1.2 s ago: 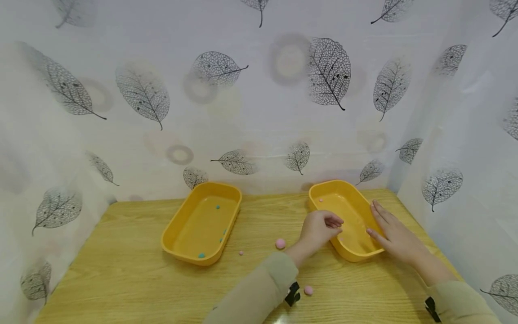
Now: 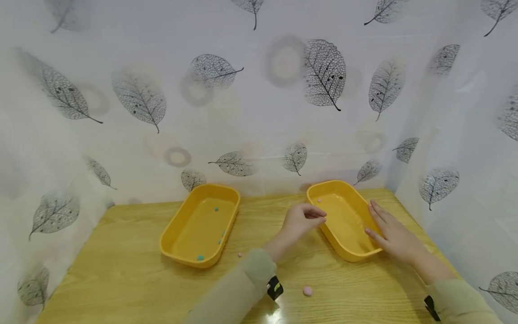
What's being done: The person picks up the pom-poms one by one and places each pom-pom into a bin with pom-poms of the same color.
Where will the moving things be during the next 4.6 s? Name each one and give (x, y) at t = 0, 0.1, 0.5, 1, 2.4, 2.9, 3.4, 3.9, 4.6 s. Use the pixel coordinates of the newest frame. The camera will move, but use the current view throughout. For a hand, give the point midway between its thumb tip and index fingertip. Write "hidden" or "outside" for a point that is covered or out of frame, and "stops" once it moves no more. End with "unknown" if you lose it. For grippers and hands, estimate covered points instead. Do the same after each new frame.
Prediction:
left hand: (326, 218) (320, 216) (303, 215) (290, 222) (283, 243) (283, 247) (283, 245) (283, 244) (286, 241)

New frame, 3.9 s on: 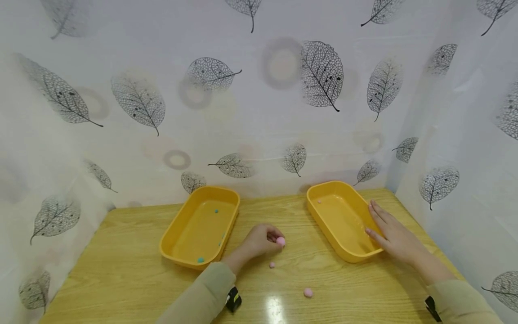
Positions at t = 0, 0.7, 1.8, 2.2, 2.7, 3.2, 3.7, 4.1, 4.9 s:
large pink pom-pom: (281, 241) (283, 239) (314, 230) (324, 226) (336, 225) (341, 226) (332, 211) (325, 200) (325, 200)
left hand: (283, 245) (286, 242) (317, 231) (328, 227) (340, 225) (345, 227) (343, 229) (340, 227) (325, 224)

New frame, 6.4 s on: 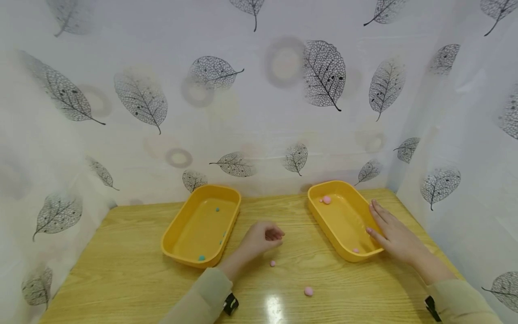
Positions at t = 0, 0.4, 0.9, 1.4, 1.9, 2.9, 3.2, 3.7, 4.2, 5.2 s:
small pink pom-pom: (273, 263) (273, 263) (273, 263) (273, 263) (273, 263) (275, 261) (275, 261) (278, 259) (288, 248) (315, 236)
left hand: (283, 240) (279, 245) (277, 252) (277, 260) (276, 263) (277, 264) (276, 264) (279, 261) (289, 249) (318, 237)

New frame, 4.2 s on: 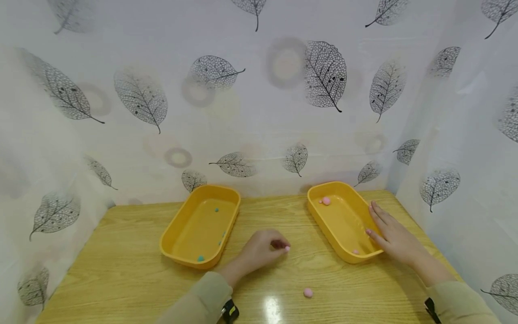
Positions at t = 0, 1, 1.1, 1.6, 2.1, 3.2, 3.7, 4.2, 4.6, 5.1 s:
small pink pom-pom: (287, 248) (315, 237) (319, 234) (332, 229) (340, 228) hidden hidden hidden hidden hidden
left hand: (289, 250) (317, 238) (322, 236) (335, 230) (343, 229) (343, 230) (339, 228) (324, 225) (311, 224) (291, 228)

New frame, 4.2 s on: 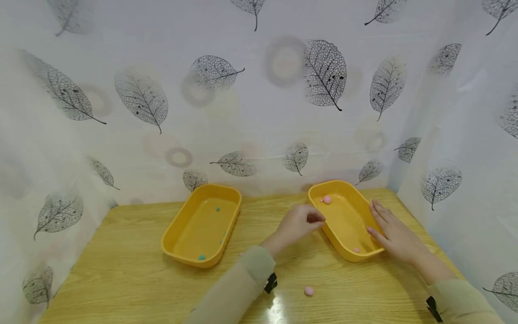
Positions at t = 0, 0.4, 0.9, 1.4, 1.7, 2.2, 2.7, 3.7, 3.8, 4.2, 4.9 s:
left hand: (325, 224) (312, 223) (292, 227) (278, 233) (273, 236) (265, 240) (257, 246) (247, 257) (247, 259) (246, 268) (250, 269)

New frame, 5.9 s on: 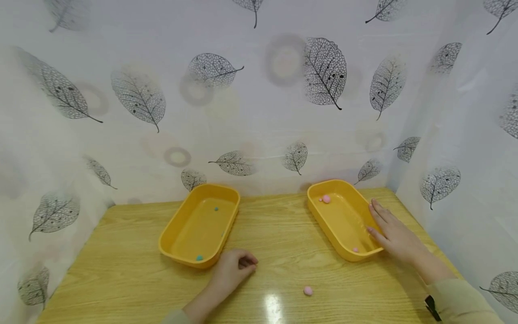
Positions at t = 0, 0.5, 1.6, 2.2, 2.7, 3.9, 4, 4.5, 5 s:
left hand: (257, 267) (268, 265) (301, 244) (318, 227) (329, 220) (340, 220) (341, 220) (341, 221) (335, 218)

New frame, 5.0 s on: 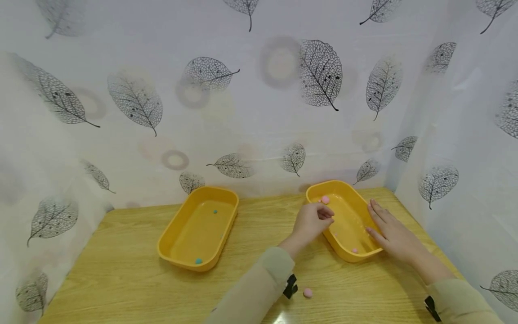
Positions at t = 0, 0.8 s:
left hand: (333, 219) (316, 226)

